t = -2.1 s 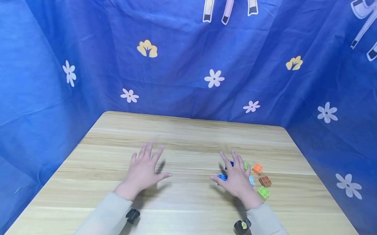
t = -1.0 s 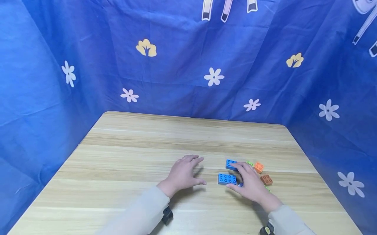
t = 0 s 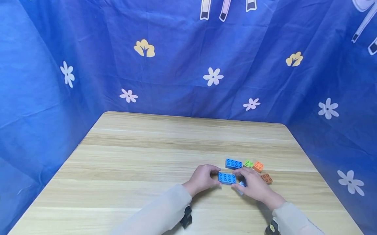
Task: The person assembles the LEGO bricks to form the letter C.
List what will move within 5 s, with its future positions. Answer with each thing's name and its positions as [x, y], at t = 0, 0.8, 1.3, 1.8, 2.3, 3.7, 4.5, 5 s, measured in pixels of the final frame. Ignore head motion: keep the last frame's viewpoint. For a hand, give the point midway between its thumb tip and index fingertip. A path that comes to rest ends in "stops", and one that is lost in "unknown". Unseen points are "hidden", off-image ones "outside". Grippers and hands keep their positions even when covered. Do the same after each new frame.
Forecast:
long blue LEGO brick: [227, 178] [221, 177] [206, 175] [192, 176] [186, 179] stops
left hand: [212, 179] [206, 178] [190, 176] [176, 177] [170, 181] stops
right hand: [223, 180] [217, 179] [201, 177] [188, 178] [181, 181] [187, 177] [224, 183] [232, 188]

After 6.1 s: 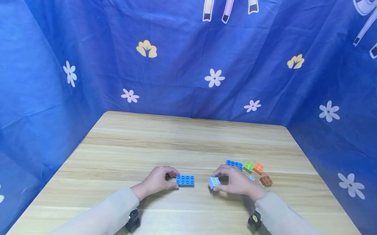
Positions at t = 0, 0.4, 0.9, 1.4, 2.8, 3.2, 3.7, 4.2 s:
light blue square LEGO brick: [214, 183] [203, 181] [189, 178] [181, 178] [176, 178] stops
right hand: [203, 184] [190, 183] [178, 180] [170, 180] [166, 180] [166, 180] [167, 179] [191, 174]

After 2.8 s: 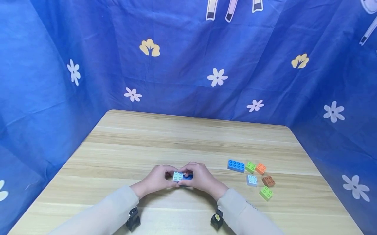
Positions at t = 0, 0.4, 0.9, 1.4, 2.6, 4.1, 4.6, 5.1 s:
light blue square LEGO brick: [252, 180] [252, 180] [252, 180] [252, 180] [252, 180] [207, 179] [198, 178] [197, 177]
right hand: [168, 179] [168, 179] [169, 178] [192, 173] [240, 181] [194, 180] [185, 179] [184, 179]

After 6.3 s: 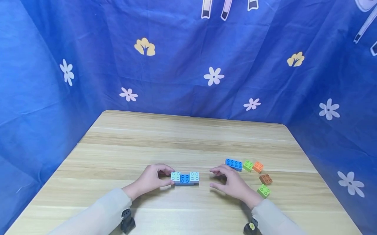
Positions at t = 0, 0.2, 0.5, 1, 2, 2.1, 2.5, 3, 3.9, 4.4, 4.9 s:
lime green square LEGO brick: [264, 191] [264, 191] [264, 191] [264, 191] [262, 191] [258, 191] [241, 189] [216, 180] [182, 174] [175, 173] [176, 173]
right hand: [200, 179] [209, 181] [222, 183] [241, 188] [250, 193] [247, 193] [229, 190] [205, 183] [169, 178] [162, 178] [164, 177]

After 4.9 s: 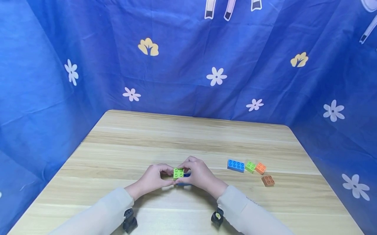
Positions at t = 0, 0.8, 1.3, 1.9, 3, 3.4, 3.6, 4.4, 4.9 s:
brown square LEGO brick: [268, 181] [268, 181] [268, 181] [268, 181] [268, 181] [268, 181] [269, 180] [258, 175] [230, 172]
right hand: [166, 177] [166, 177] [168, 176] [195, 173] [249, 172] [256, 179] [256, 182] [246, 177] [218, 174]

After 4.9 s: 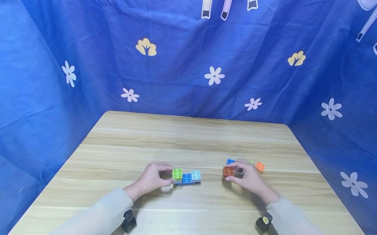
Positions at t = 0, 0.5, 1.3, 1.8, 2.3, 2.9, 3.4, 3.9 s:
brown square LEGO brick: [228, 172] [202, 168] [178, 170] stops
right hand: [217, 174] [190, 170] [166, 173] [165, 174] [165, 174] [165, 174] [176, 170] [202, 168]

